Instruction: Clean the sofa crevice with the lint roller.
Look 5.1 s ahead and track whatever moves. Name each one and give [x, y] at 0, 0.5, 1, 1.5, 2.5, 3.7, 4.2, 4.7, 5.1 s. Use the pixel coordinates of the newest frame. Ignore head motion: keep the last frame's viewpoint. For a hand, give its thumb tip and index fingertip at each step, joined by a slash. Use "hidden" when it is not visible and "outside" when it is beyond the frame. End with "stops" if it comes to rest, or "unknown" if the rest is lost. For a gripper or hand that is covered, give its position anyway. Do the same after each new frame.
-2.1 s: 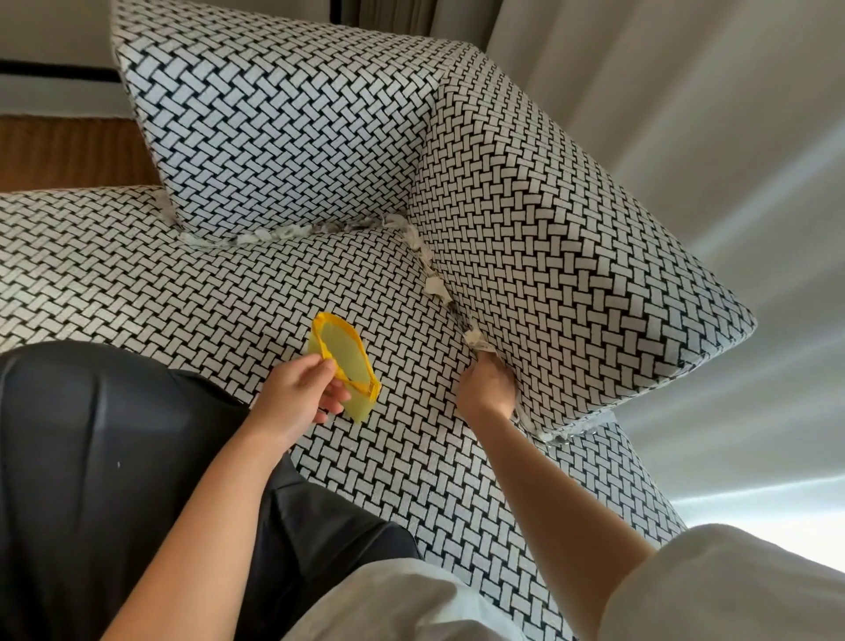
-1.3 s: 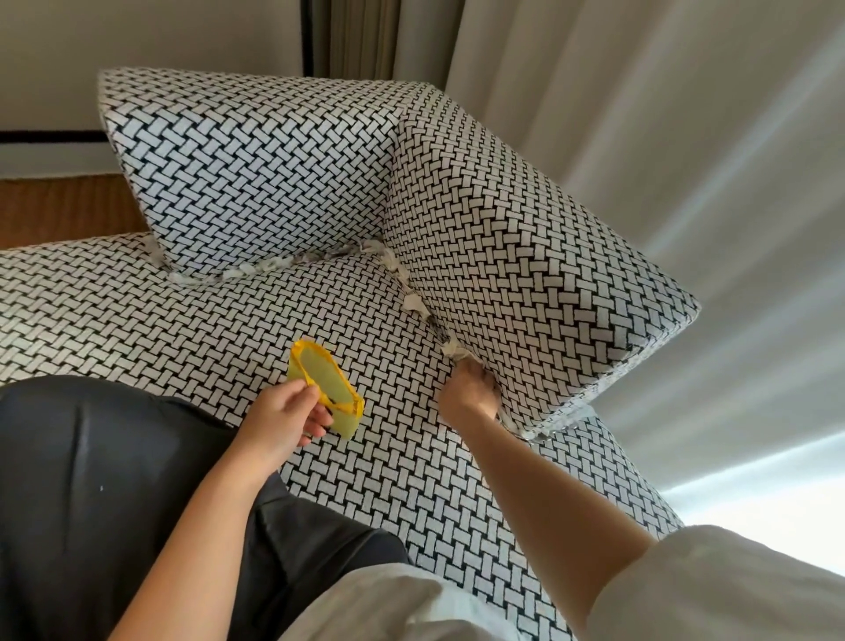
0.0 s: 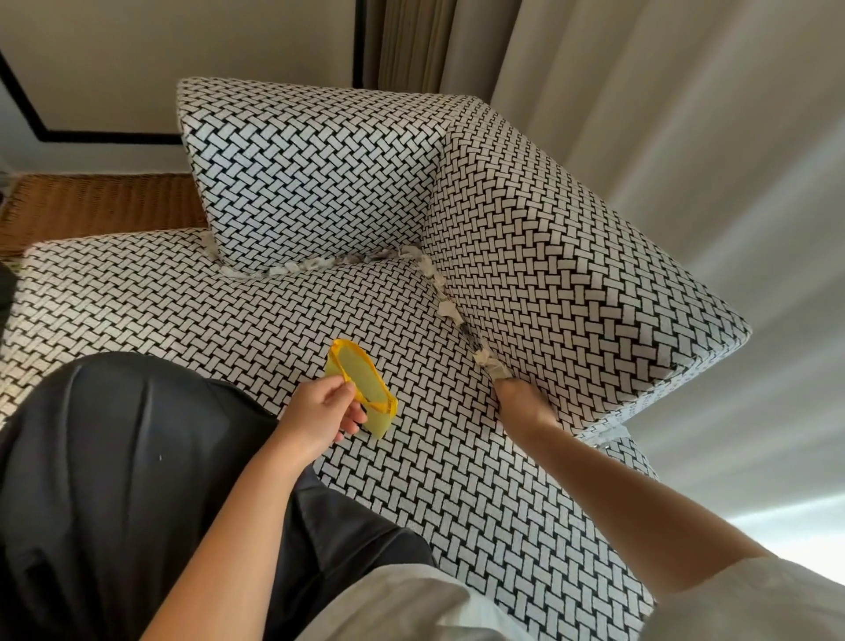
yellow zip pouch: [362, 386] [359, 386] [364, 387] [417, 434] [416, 439] stops
left hand: [348, 384]/[359, 405] [346, 385]/[356, 402] [352, 385]/[361, 408] [400, 425]/[406, 446] [398, 427]/[406, 450] stops
right hand: [506, 400]/[498, 395] [393, 342]/[386, 341] [432, 368]/[427, 352] [526, 458]/[542, 436] [527, 431]/[524, 419] [507, 390]/[506, 402] [512, 425]/[506, 417] [547, 454]/[544, 428] [547, 451]/[537, 419]

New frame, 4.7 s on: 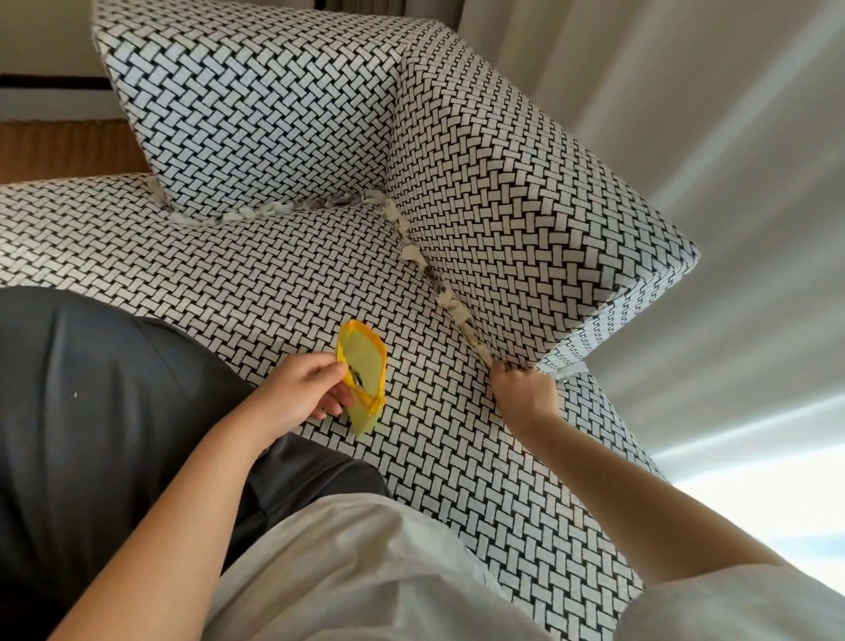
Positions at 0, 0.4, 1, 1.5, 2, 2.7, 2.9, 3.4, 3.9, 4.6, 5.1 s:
silver coin: hidden hidden hidden hidden hidden [427, 360] [380, 366] hidden hidden hidden hidden
left hand: [342, 364]/[353, 383] [341, 364]/[354, 383] [343, 365]/[355, 382] [342, 366]/[356, 384] [343, 367]/[354, 384] [347, 373]/[359, 390] stops
right hand: [505, 389]/[504, 365] [505, 386]/[497, 357] [419, 350]/[416, 371] [403, 343]/[395, 353] [504, 393]/[517, 389] [431, 358]/[421, 359] [380, 352]/[385, 359] [527, 409]/[544, 396] [529, 389]/[553, 383] [524, 384]/[541, 390] [523, 391]/[534, 401]

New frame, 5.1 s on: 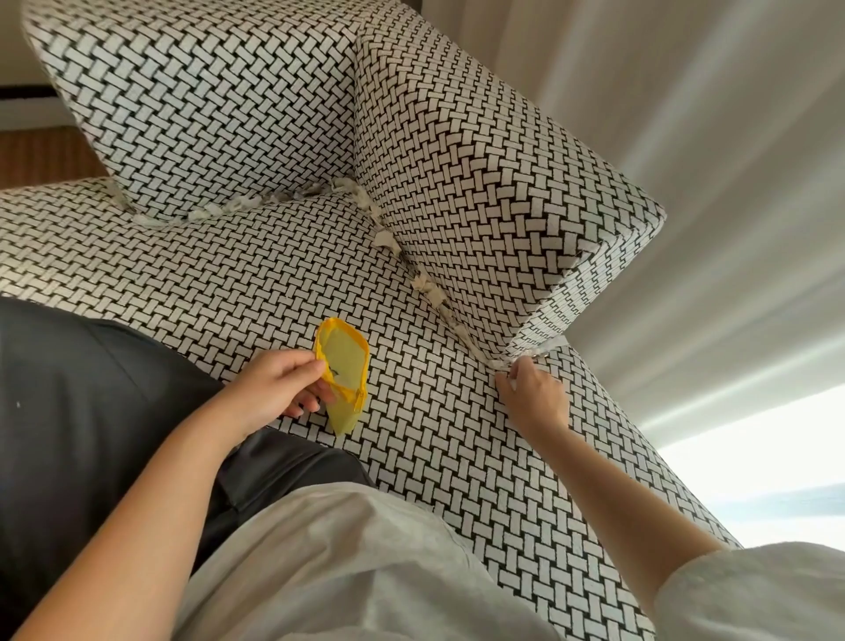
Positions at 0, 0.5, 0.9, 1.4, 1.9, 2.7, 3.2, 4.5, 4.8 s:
silver coin: hidden hidden hidden hidden hidden hidden hidden [546, 370] [502, 365]
right hand: [503, 369]/[515, 378] [397, 348]/[389, 358] [348, 335]/[338, 324] [508, 380]/[528, 366] [524, 357]/[541, 351] [524, 352]/[542, 348] [518, 356]/[542, 348] [548, 369]/[536, 366] [513, 374]/[500, 359]

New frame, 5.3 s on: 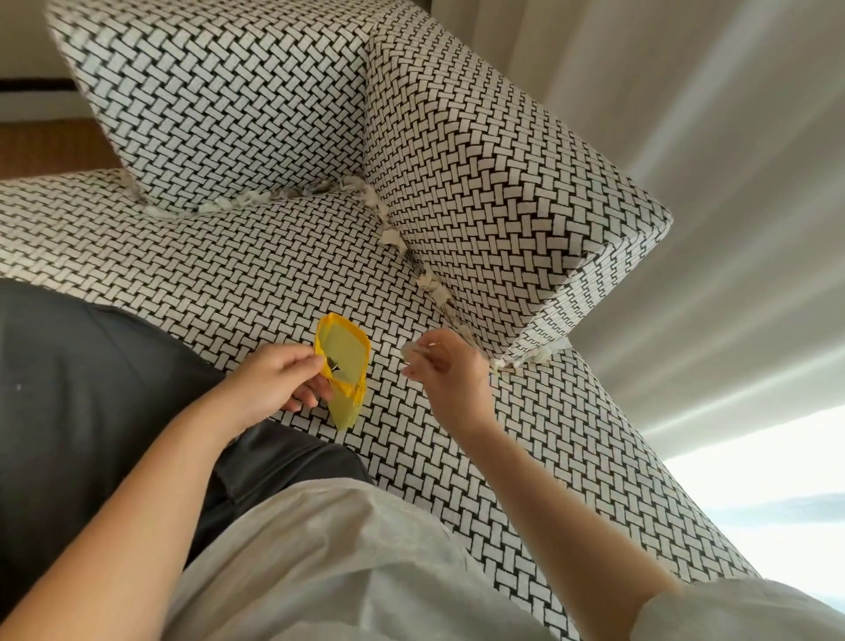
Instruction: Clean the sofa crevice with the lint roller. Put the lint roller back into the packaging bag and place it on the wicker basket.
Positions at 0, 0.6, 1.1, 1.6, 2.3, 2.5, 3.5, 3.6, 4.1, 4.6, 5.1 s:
yellow zip pouch: [343, 369] [319, 349] [288, 312] [178, 277] outside outside [17, 182] [15, 171] [29, 147] [50, 166] [51, 167]
left hand: [321, 358]/[330, 380] [291, 331]/[304, 349] [310, 336]/[306, 310] [106, 219]/[136, 263] outside outside outside outside outside [3, 151]/outside [9, 164]/[21, 176]
right hand: [410, 353]/[412, 352] [317, 377]/[320, 355] [284, 306]/[276, 323] [128, 193]/[116, 207] outside outside [39, 166]/[24, 158] [38, 159]/[22, 152] [53, 141]/[39, 125] [68, 168]/[66, 158] [35, 160]/[47, 173]

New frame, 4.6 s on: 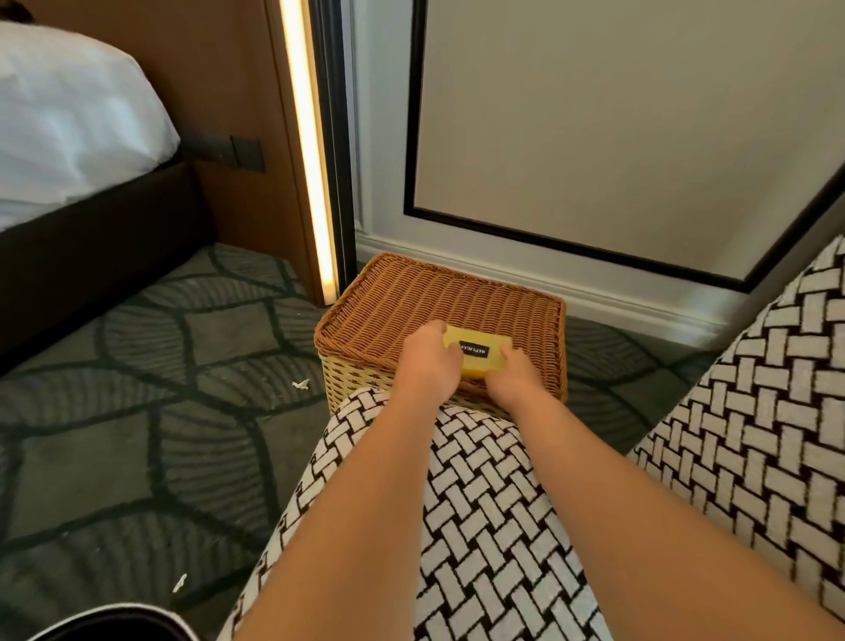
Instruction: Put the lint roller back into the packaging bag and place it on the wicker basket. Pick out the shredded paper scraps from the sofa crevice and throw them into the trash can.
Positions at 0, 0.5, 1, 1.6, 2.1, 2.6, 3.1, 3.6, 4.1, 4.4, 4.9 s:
crumpled white paper scrap: [631, 513] [631, 513] [631, 513] [631, 513] [631, 513] [631, 531] [634, 529] [635, 520] [634, 517] [634, 521] [629, 535]
left hand: [452, 339]/[446, 324] [468, 398]/[459, 396] [472, 622]/[461, 514] outside [635, 544]/[616, 474] [641, 536]/[632, 513] [648, 549]/[641, 481] [633, 534]/[638, 480] [625, 530]/[616, 473] [655, 569]/[640, 505] [650, 555]/[647, 500]
right hand: [495, 369]/[494, 347] [491, 384]/[484, 392] [538, 610]/[550, 515] outside outside outside outside outside/[686, 636] outside outside outside/[675, 596]

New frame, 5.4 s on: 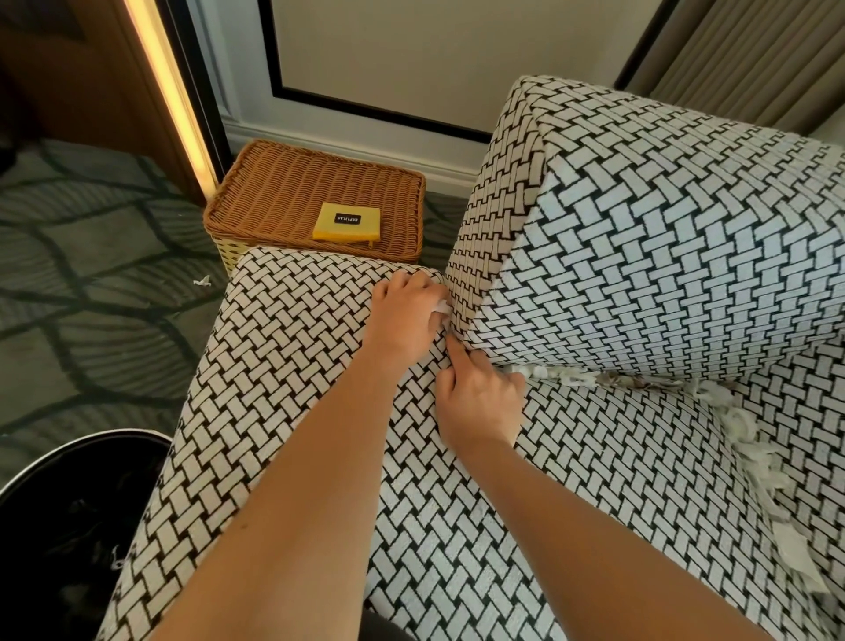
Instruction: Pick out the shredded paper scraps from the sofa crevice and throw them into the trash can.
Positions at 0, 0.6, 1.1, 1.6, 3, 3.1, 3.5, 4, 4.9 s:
crumpled white paper scrap: [442, 308] [389, 357] [386, 361] [389, 353] outside outside outside hidden hidden
crumpled white paper scrap: hidden hidden [473, 366] [478, 362] [24, 535] [19, 531] [24, 591] hidden hidden
left hand: [439, 304]/[446, 292] [383, 345]/[381, 340] [381, 349]/[381, 347] [379, 345]/[382, 341] outside outside outside [66, 554]/[113, 525] [456, 423]/[439, 397]
right hand: [449, 361]/[451, 330] [436, 362]/[460, 360] [470, 378]/[487, 363] [475, 357]/[480, 368] [18, 528]/[50, 533] [20, 523]/[40, 537] [61, 507]/[59, 492] [188, 478]/[192, 456] [525, 415]/[555, 388]

